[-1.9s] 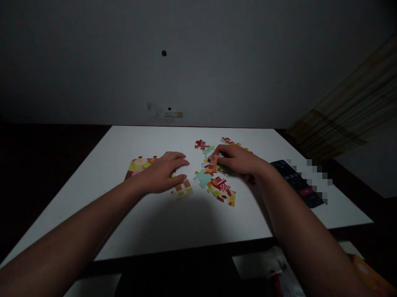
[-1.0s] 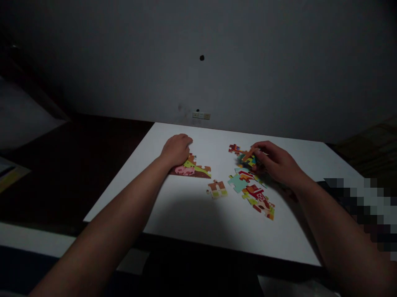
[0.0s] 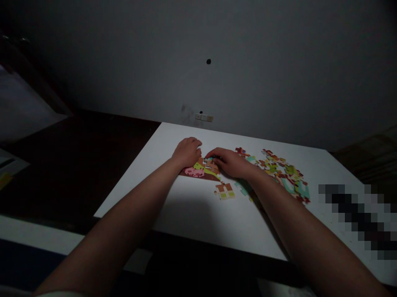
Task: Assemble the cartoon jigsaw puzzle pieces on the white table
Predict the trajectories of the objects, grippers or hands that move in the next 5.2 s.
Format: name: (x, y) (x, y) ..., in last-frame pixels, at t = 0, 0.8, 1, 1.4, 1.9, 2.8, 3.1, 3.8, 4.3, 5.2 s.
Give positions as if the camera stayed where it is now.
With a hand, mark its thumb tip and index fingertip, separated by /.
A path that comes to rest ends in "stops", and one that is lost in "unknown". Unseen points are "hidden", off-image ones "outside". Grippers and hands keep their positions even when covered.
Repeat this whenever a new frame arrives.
right hand: (214, 159)/(205, 159) (210, 163)/(207, 161) (209, 164)/(205, 162) (256, 136)/(246, 137) (270, 176)/(267, 170) (272, 163)/(266, 164) (272, 157)/(265, 156) (277, 152)/(269, 152) (274, 162)/(264, 151) (279, 185)/(276, 177)

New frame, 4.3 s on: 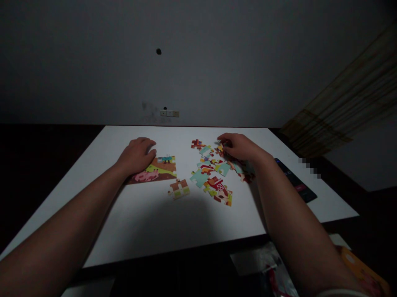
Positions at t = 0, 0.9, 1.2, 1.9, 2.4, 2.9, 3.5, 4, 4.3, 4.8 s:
lime green patterned puzzle piece: hidden hidden hidden hidden (216, 164) (217, 163) (210, 158) (201, 160) (209, 154) hidden
right hand: (225, 149)/(217, 141) (229, 171)/(226, 164) (231, 176)/(226, 165) (218, 148)/(218, 149) (220, 169)/(214, 162) (217, 170)/(219, 166) (211, 161)/(213, 162) (196, 154)/(200, 158) (209, 148)/(210, 152) (203, 175)/(198, 164)

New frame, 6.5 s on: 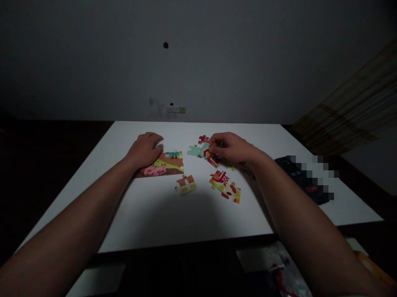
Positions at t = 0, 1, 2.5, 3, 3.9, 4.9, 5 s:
cow-spotted puzzle piece: (231, 192) (231, 192) hidden (221, 190) stops
right hand: (209, 150)/(211, 150) (222, 177)/(211, 164) unknown

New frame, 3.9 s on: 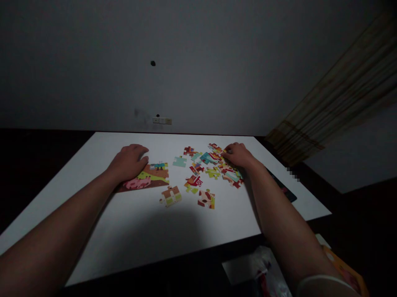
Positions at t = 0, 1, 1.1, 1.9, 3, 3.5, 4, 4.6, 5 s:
right hand: (223, 152)/(226, 153) (237, 144)/(233, 144) (239, 144)/(238, 144) (237, 175)/(236, 165) (231, 161)/(233, 159) (234, 165)/(231, 161) (244, 155)/(236, 147) (235, 156)/(231, 157) (220, 153)/(220, 152)

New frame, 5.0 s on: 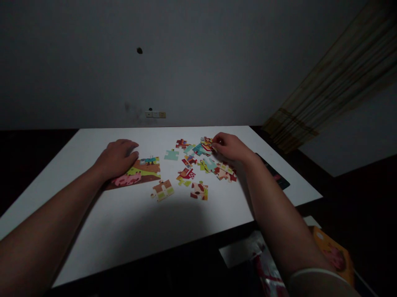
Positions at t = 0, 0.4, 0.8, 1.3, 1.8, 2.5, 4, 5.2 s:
red striped puzzle piece: (208, 147) (210, 142) (214, 142) (223, 146) hidden hidden hidden hidden
right hand: (213, 144)/(213, 143) (211, 147)/(211, 142) (217, 139)/(216, 139) (225, 140)/(224, 141) (215, 147)/(214, 144) (221, 141)/(219, 142) (192, 153)/(198, 148) (205, 149)/(201, 147)

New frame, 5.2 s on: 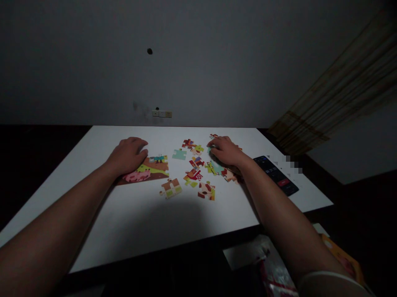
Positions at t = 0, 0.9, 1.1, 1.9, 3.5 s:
right hand: (212, 150)/(208, 148) (214, 145)/(210, 140) (214, 149)/(212, 145) (251, 124)/(245, 123) (228, 138)/(226, 140)

